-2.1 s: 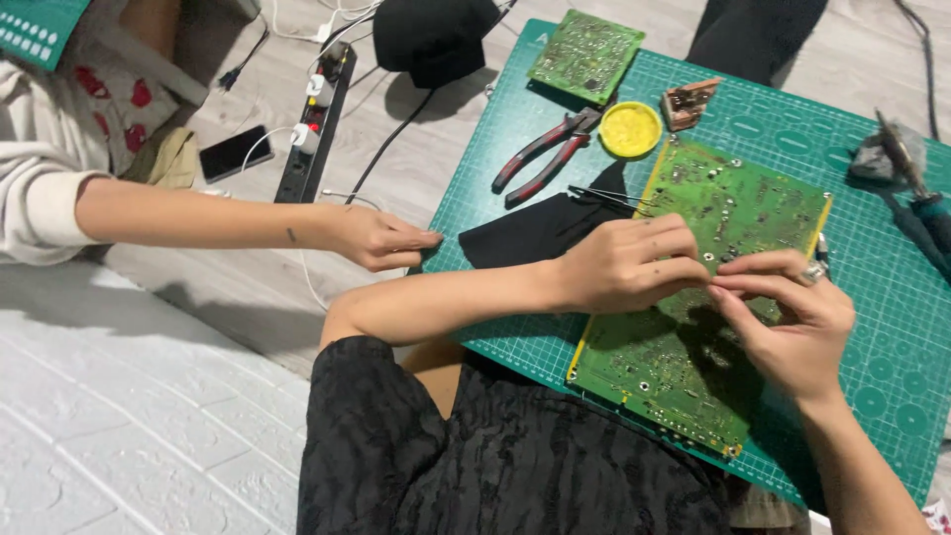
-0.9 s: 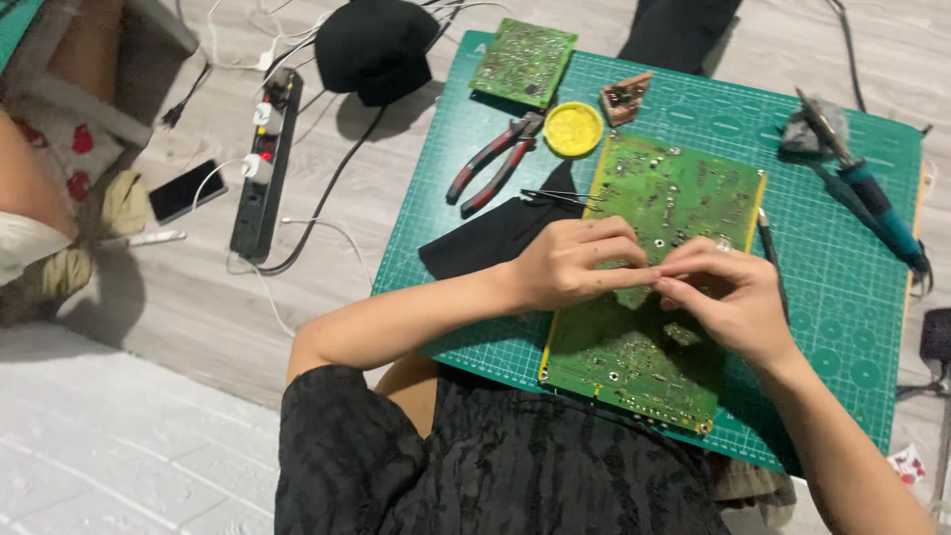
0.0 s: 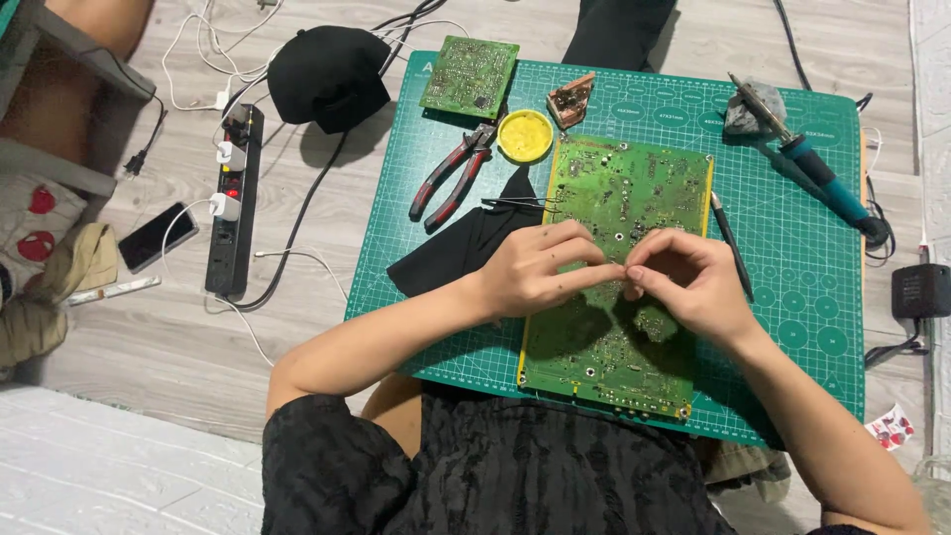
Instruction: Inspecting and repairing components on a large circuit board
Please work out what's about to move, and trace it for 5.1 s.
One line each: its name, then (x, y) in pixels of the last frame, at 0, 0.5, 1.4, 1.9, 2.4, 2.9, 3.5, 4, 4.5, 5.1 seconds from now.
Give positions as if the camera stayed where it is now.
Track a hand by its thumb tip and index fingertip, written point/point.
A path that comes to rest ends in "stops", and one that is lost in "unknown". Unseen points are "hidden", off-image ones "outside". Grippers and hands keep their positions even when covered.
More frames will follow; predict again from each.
tiny thin wire piece: (626, 272) (623, 269) (616, 257) (613, 260) (613, 266) (616, 269) (616, 253) (614, 266) stops
left hand: (601, 261)/(618, 268) (609, 264)/(614, 264) (607, 250)/(602, 251) (606, 259)/(600, 259) (602, 260)/(602, 264) (607, 261)/(608, 261) (610, 243)/(608, 248) (613, 261)/(609, 265) (612, 252)/(604, 261) (602, 255)/(599, 253)
right hand: (633, 277)/(634, 275) (626, 277)/(625, 274) (624, 264)/(629, 263) (624, 268)/(629, 271) (616, 274)/(623, 276) (617, 274)/(624, 275) (626, 265)/(623, 253) (623, 273)/(613, 266) (628, 263)/(618, 259) (626, 272)/(617, 270)

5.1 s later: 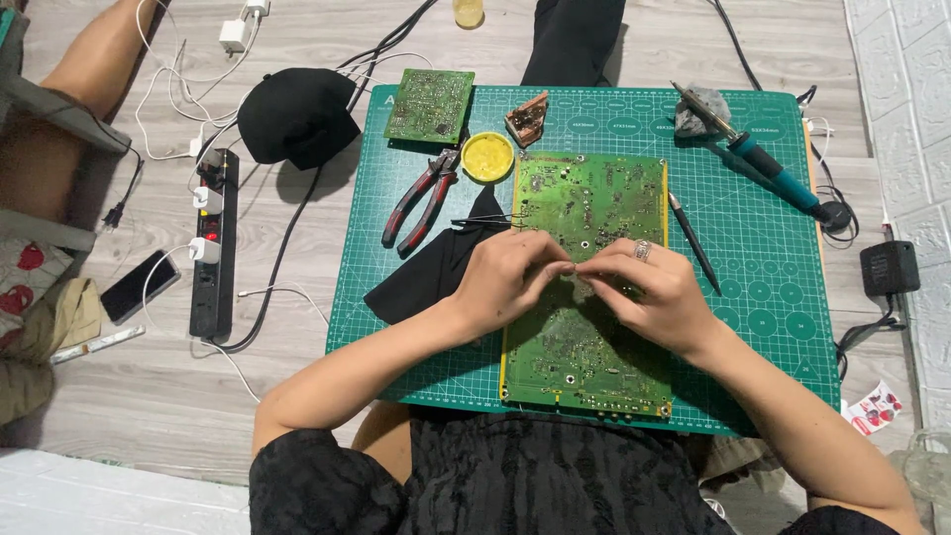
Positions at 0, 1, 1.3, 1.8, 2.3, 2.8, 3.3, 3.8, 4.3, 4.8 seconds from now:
tiny thin wire piece: (575, 269) (579, 269) (583, 267) (583, 268) (584, 268) (585, 280) (583, 289) (585, 294) (584, 285) (583, 277)
left hand: (567, 261)/(564, 260) (576, 278)/(568, 269) (577, 273)/(578, 265) (573, 269)/(579, 266) (571, 265)/(576, 267) (574, 277)/(572, 284) (575, 278)/(573, 287) (578, 284)/(572, 295) (578, 276)/(572, 286) (575, 277)/(570, 279)
right hand: (591, 276)/(583, 275) (595, 272)/(592, 271) (599, 270)/(593, 269) (596, 273)/(589, 269) (596, 276)/(591, 268) (596, 282)/(591, 280) (592, 296)/(588, 296) (593, 305)/(590, 302) (584, 297)/(587, 288) (589, 279)/(593, 278)

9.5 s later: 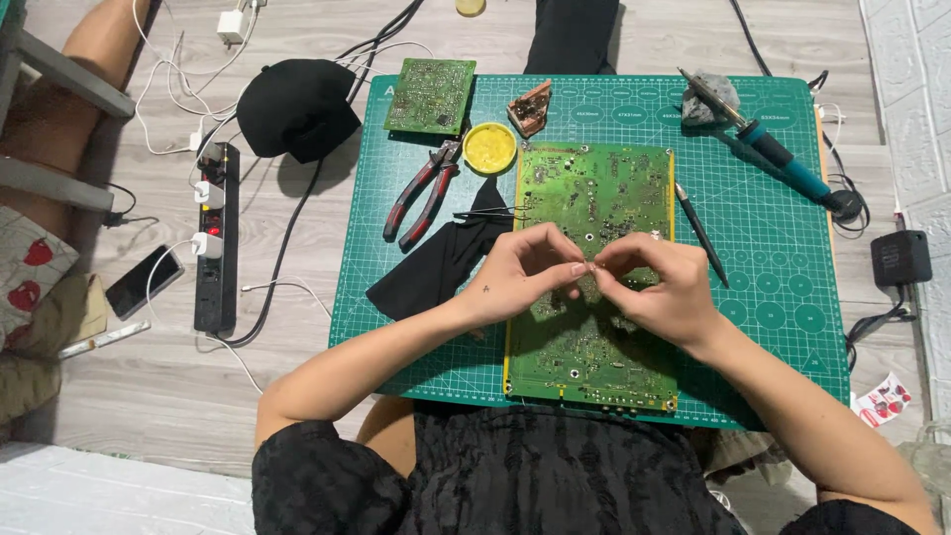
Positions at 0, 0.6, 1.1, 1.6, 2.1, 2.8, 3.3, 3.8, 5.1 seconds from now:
right hand: (595, 266)/(599, 265) (599, 271)/(599, 271) (598, 280)/(593, 267) (599, 269)/(595, 263) (600, 280)/(598, 274) (594, 287)/(594, 271) (595, 272)/(593, 263) (599, 282)/(593, 273) (608, 259)/(599, 268)

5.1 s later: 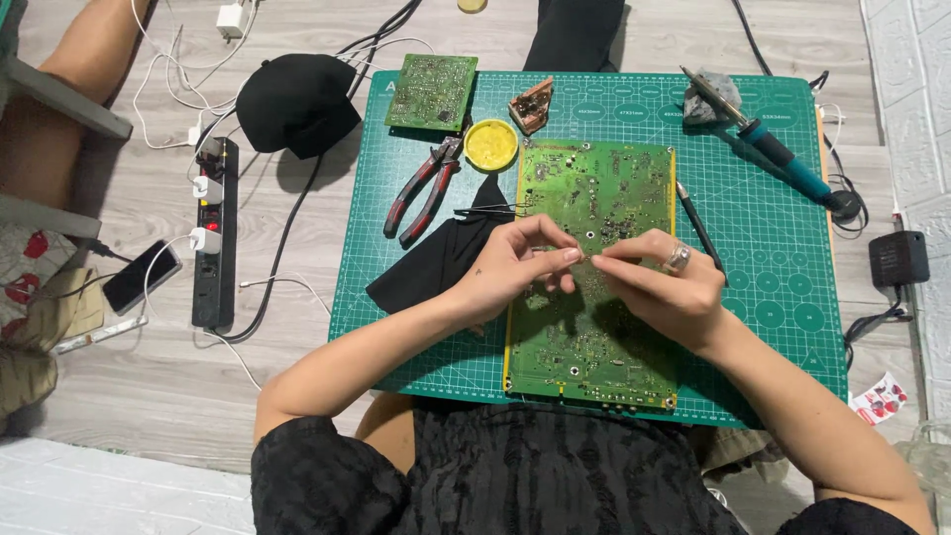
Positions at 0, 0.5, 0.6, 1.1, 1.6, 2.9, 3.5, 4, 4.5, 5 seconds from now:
right hand: (609, 257)/(601, 266) (606, 271)/(599, 261) (603, 274)/(597, 256) (601, 273)/(602, 263) (600, 263)/(602, 259) (602, 270)/(603, 266) (604, 278)/(601, 271) (604, 251)/(602, 251) (612, 252)/(605, 251) (605, 278)/(595, 276)

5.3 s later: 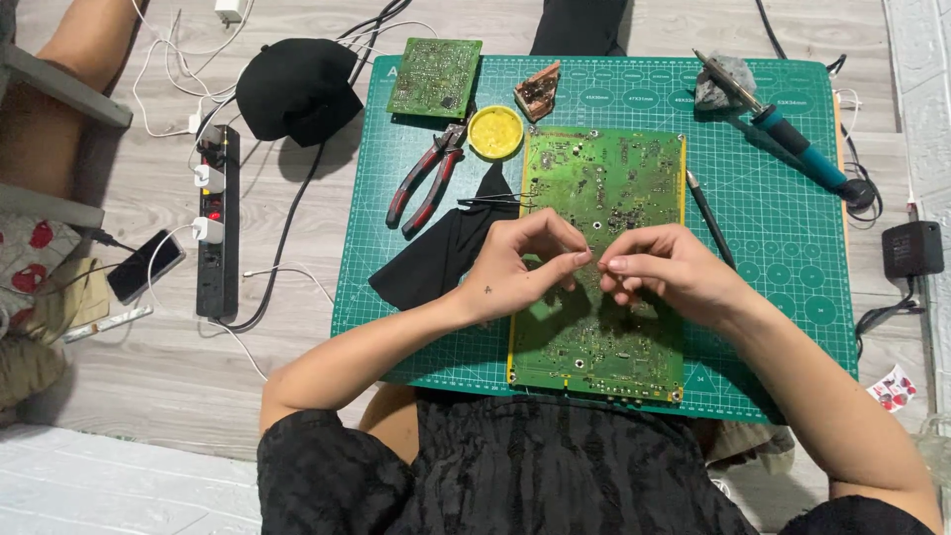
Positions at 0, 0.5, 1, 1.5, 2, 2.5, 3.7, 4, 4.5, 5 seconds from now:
left hand: (580, 258)/(578, 253) (577, 255)/(578, 249) (578, 254)/(579, 250) (580, 252)/(585, 243) (575, 239)/(578, 232) (577, 245)/(581, 237) (583, 249)/(590, 249) (576, 243)/(589, 247) (583, 252)/(584, 251) (587, 265)/(585, 262)

